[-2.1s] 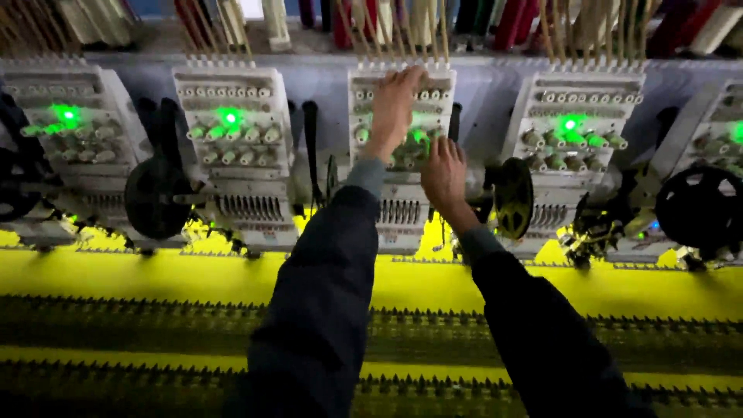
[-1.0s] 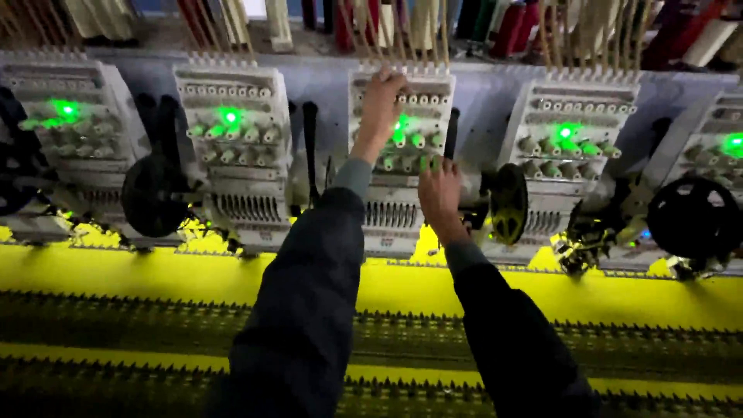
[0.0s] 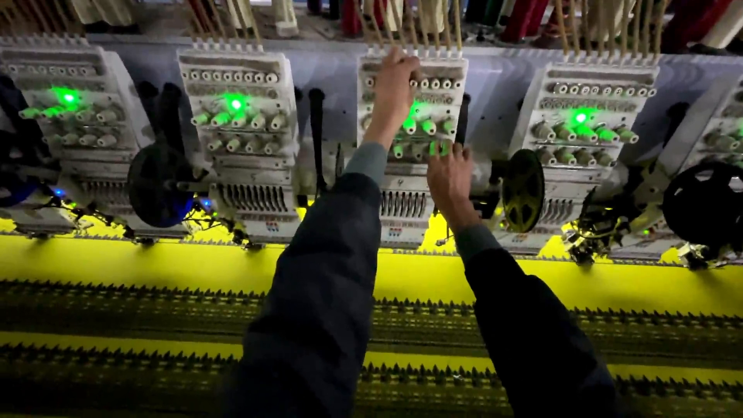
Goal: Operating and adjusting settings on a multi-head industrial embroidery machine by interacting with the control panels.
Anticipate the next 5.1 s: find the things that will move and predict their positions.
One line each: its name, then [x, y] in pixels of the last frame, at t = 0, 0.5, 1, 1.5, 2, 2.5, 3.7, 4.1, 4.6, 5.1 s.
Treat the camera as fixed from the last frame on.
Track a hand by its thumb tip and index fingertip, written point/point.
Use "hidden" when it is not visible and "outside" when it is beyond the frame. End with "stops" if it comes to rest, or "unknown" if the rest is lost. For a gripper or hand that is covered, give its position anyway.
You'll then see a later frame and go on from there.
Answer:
left hand: [418, 62]/[417, 62] [420, 65]/[405, 74] [420, 66]/[408, 78] [393, 132]/[412, 100] [384, 188]/[386, 184] [392, 233]/[397, 204] [415, 367]/[423, 328] [388, 380]/[390, 342] [379, 388]/[377, 349] [372, 417]/[364, 380]
right hand: [438, 156]/[437, 141] [436, 155]/[437, 138] [435, 158]/[435, 145] [439, 179]/[437, 169] [436, 191]/[439, 152] [423, 242]/[431, 203] [421, 357]/[430, 312] [393, 385]/[395, 337] [389, 387]/[387, 335] [381, 410]/[372, 364]

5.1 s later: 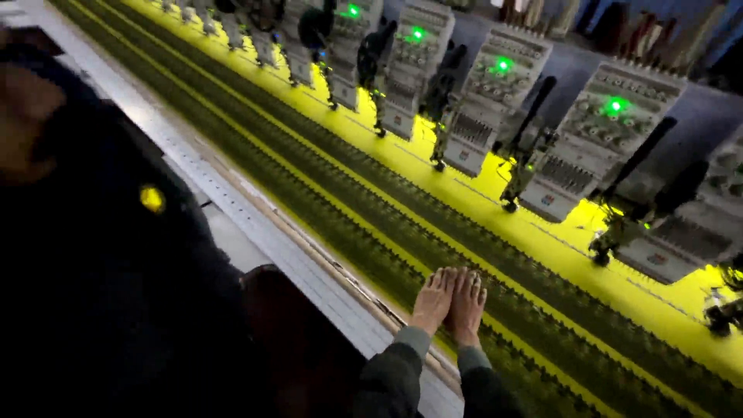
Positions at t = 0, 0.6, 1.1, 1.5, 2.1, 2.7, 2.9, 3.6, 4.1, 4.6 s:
left hand: [444, 300]/[454, 273] [380, 279]/[384, 254] [324, 268]/[325, 244] [297, 263]/[291, 238] [239, 256]/[229, 236] [146, 307]/[128, 289] [112, 321]/[88, 299] [43, 329]/[15, 309] [28, 294]/[11, 267] [26, 267]/[19, 242]
right hand: [450, 306]/[464, 269] [388, 285]/[392, 250] [335, 269]/[335, 237] [304, 259]/[300, 231] [250, 250]/[233, 229] [155, 299]/[131, 282] [121, 316]/[90, 290] [31, 326]/[14, 300] [26, 294]/[9, 263] [15, 265]/[15, 237]

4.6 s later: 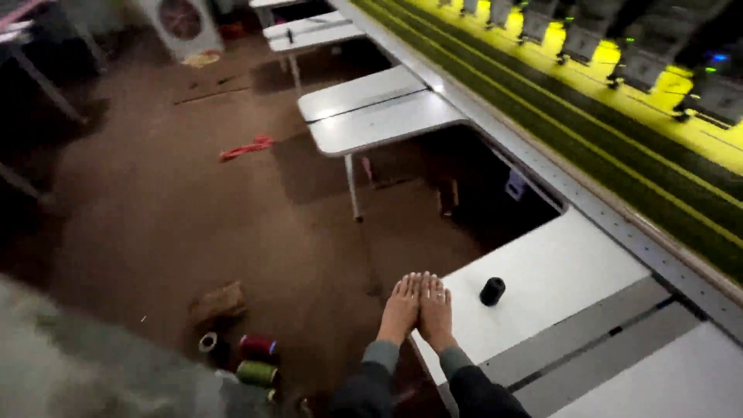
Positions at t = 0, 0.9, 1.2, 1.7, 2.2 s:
left hand: [421, 301]/[421, 274] [475, 239]/[491, 220] [503, 233]/[525, 211] [573, 201]/[595, 188] [596, 204]/[631, 179]
right hand: [419, 299]/[426, 272] [479, 242]/[495, 223] [515, 232]/[530, 214] [564, 218]/[592, 196] [596, 205]/[630, 185]

